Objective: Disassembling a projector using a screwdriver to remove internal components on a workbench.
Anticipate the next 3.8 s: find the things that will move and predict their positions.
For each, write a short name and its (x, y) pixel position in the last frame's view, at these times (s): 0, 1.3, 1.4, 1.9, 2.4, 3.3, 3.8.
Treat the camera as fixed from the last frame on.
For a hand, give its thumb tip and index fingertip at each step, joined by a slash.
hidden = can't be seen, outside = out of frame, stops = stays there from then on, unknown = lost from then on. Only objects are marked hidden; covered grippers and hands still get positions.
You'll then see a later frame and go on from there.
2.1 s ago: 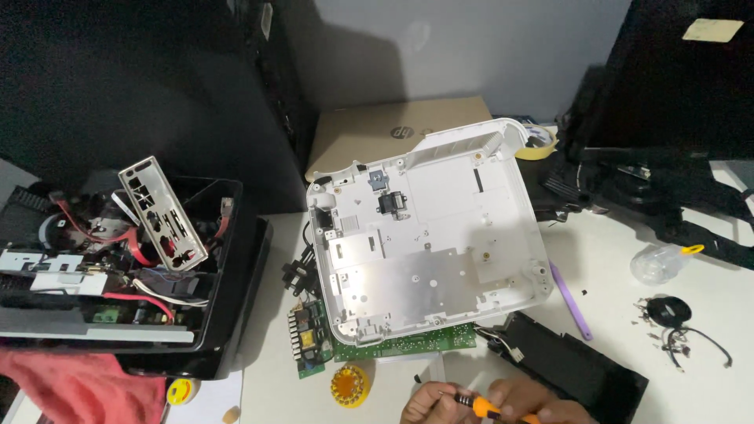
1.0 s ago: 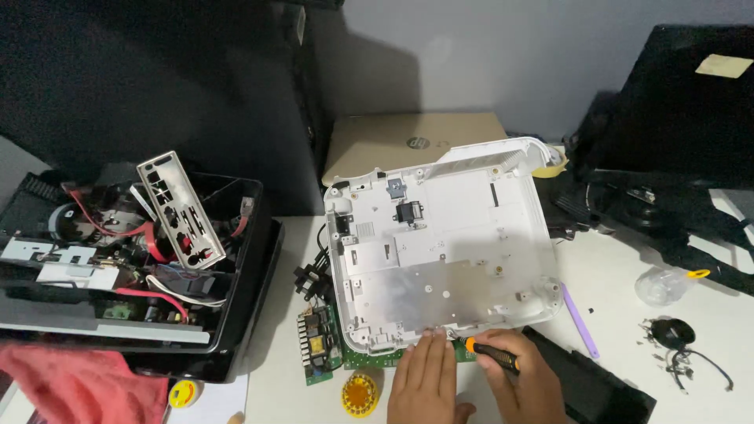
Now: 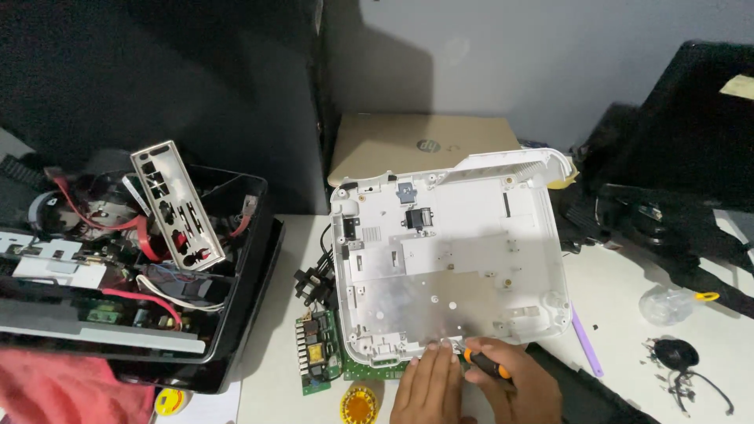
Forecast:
left hand: (462, 388)/(458, 358) (462, 384)/(459, 358) (472, 392)/(460, 356) (456, 364)/(459, 359) stops
right hand: (474, 369)/(481, 350) (512, 376)/(508, 364) (509, 381)/(502, 374) (489, 384)/(504, 374) (492, 379)/(504, 384) (502, 388)/(506, 368) (499, 392)/(504, 371)

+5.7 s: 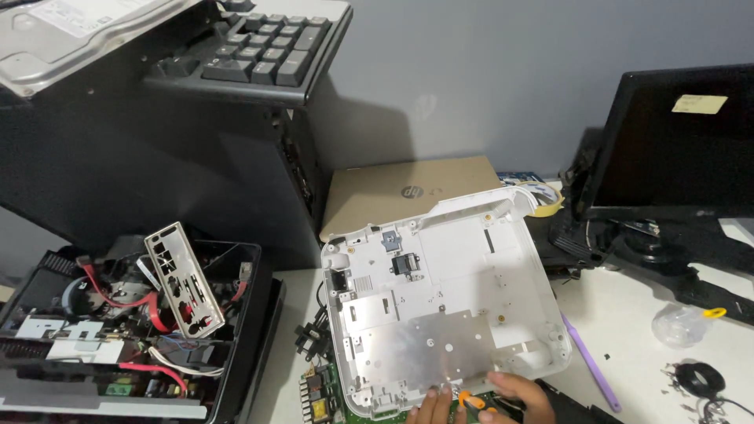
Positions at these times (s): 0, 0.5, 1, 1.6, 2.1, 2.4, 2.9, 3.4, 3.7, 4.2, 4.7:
right hand: (483, 411)/(491, 374) (485, 423)/(480, 406) outside/(491, 413) (499, 418)/(507, 400) outside/(499, 419) (500, 416)/(497, 397) outside/(501, 408) outside/(495, 420) (477, 412)/(494, 396) outside/(498, 420) (490, 402)/(504, 384)

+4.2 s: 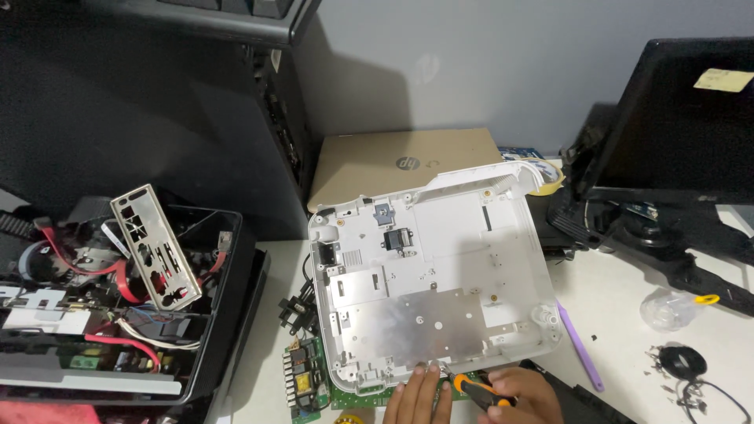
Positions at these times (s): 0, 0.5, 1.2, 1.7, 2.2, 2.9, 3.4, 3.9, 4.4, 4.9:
orange and black screwdriver: (481, 393) (484, 378) (468, 390) (501, 364) (521, 394) (503, 420) outside outside (522, 416) (516, 423)
yellow screwdriver bit holder: (350, 420) (350, 420) (350, 420) (350, 420) (350, 420) outside outside outside outside outside
metal screwdriver bit: hidden hidden hidden (450, 368) (464, 394) outside outside outside hidden hidden
left hand: (450, 398)/(449, 385) (447, 404)/(449, 387) (447, 409)/(451, 390) outside/(449, 387) outside/(430, 386) outside/(405, 413) outside/(395, 411) outside (420, 412)/outside (437, 423)/(434, 420)
right hand: (484, 412)/(488, 405) (480, 386)/(496, 369) (467, 397)/(463, 399) (507, 377)/(531, 358) (528, 403)/(571, 385) outside/(538, 399) outside outside/(565, 418) outside/(569, 400) outside/(559, 403)

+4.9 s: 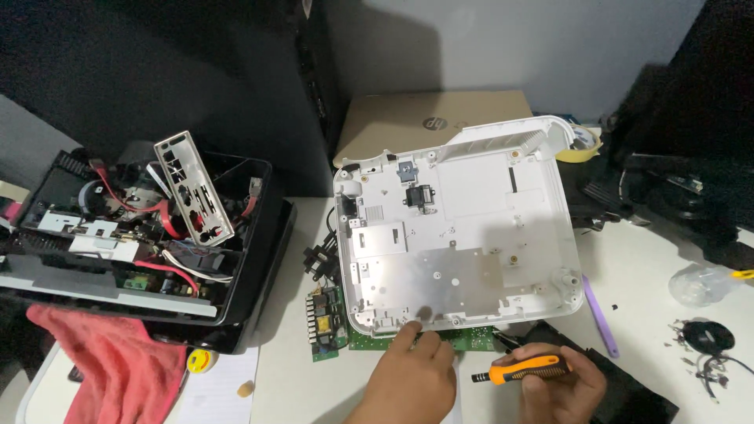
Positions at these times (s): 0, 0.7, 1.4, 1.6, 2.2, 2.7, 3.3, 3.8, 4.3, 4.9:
orange and black screwdriver: (523, 367) (527, 388) (740, 299) outside hidden hidden hidden hidden hidden hidden
yellow screwdriver bit holder: (431, 389) (428, 386) (432, 395) (436, 409) (425, 405) (432, 412) (435, 402) (434, 407) (437, 409) (445, 407)
clear plastic cover with yellow loop: (701, 285) (701, 285) (697, 287) (701, 286) (516, 395) (503, 403) (521, 402) (502, 405) (470, 411) (462, 407)
left hand: (447, 364)/(444, 362) (455, 404)/(424, 349) (458, 413)/(445, 359) outside/(461, 402) (467, 410)/(452, 387) (471, 412)/(451, 404) outside/(452, 386) (459, 405)/(453, 395) (474, 418)/(462, 381) outside/(411, 342)
right hand: (534, 377)/(569, 352) (508, 382)/(512, 356) (712, 290)/(753, 279) (724, 289)/(753, 281) outside/(553, 376) outside/(539, 387) outside/(553, 379) outside/(535, 384) outside/(488, 392) (478, 423)/(475, 383)

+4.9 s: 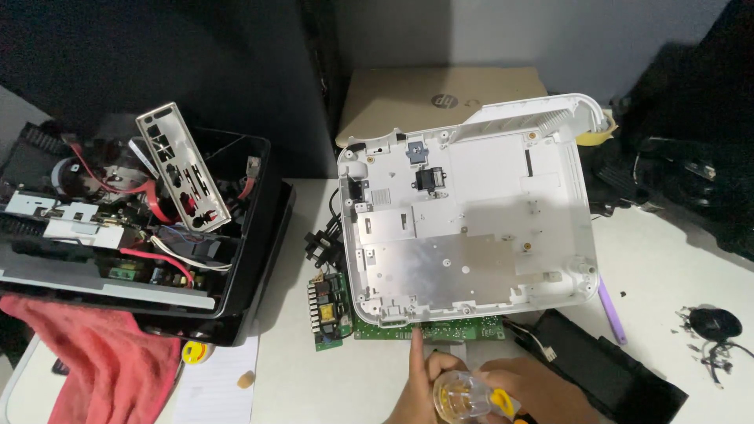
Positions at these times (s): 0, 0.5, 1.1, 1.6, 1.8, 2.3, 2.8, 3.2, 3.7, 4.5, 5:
orange and black screwdriver: hidden (508, 419) (490, 411) hidden hidden hidden hidden hidden (509, 404) (502, 387) (483, 395)
yellow screwdriver bit holder: (451, 399) (451, 395) (445, 380) (444, 378) (443, 384) (442, 385) (442, 388) (445, 385) (440, 378) (443, 380) (440, 386)
clear plastic cover with yellow loop: (467, 397) (465, 398) (449, 384) (449, 385) (453, 399) (456, 399) (460, 404) (461, 394) (455, 382) (456, 372) (448, 382)
left hand: (478, 415)/(416, 332) outside/(426, 331) (466, 394)/(416, 320) (470, 396)/(420, 320) (410, 357)/(458, 358) (462, 421)/(390, 349) (431, 402)/(440, 346) (451, 389)/(445, 342) (455, 400)/(392, 342) (464, 399)/(405, 329) (429, 387)/(397, 343)
right hand: (485, 415)/(481, 373) (474, 408)/(473, 378) (465, 397)/(453, 367) (470, 399)/(458, 389) outside/(472, 404) outside/(484, 406) outside/(490, 405) (484, 423)/(480, 393) (465, 407)/(477, 381) (463, 401)/(478, 351) (449, 413)/(454, 359)

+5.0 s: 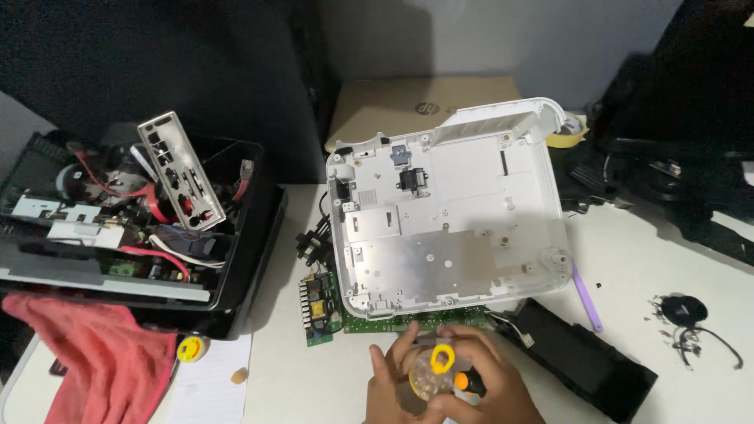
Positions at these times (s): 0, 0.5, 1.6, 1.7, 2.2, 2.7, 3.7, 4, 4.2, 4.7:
orange and black screwdriver: (468, 382) (690, 357) (538, 366) (518, 367) (494, 367) (494, 368) (514, 381) stops
yellow screwdriver bit holder: (429, 377) (629, 312) outside stops
clear plastic cover with yellow loop: (435, 370) (683, 316) outside outside outside outside hidden hidden hidden hidden
white projector casing: (444, 213) (444, 213) (444, 213) (444, 213) (446, 219) (447, 219) (476, 166) (440, 149) (422, 149) (410, 140)
large green circuit board: (417, 322) (417, 322) (417, 322) (417, 322) (417, 322) (417, 322) (414, 314) (423, 305) (422, 311) (456, 321)
right hand: (437, 401)/(441, 351) (622, 344)/(662, 321) (573, 354)/(531, 341) (522, 358)/(511, 345) (498, 373)/(484, 368) (483, 383)/(473, 371) (414, 378)/(412, 367) (373, 342)/(369, 311) (382, 338)/(370, 323) (500, 340)/(474, 324)

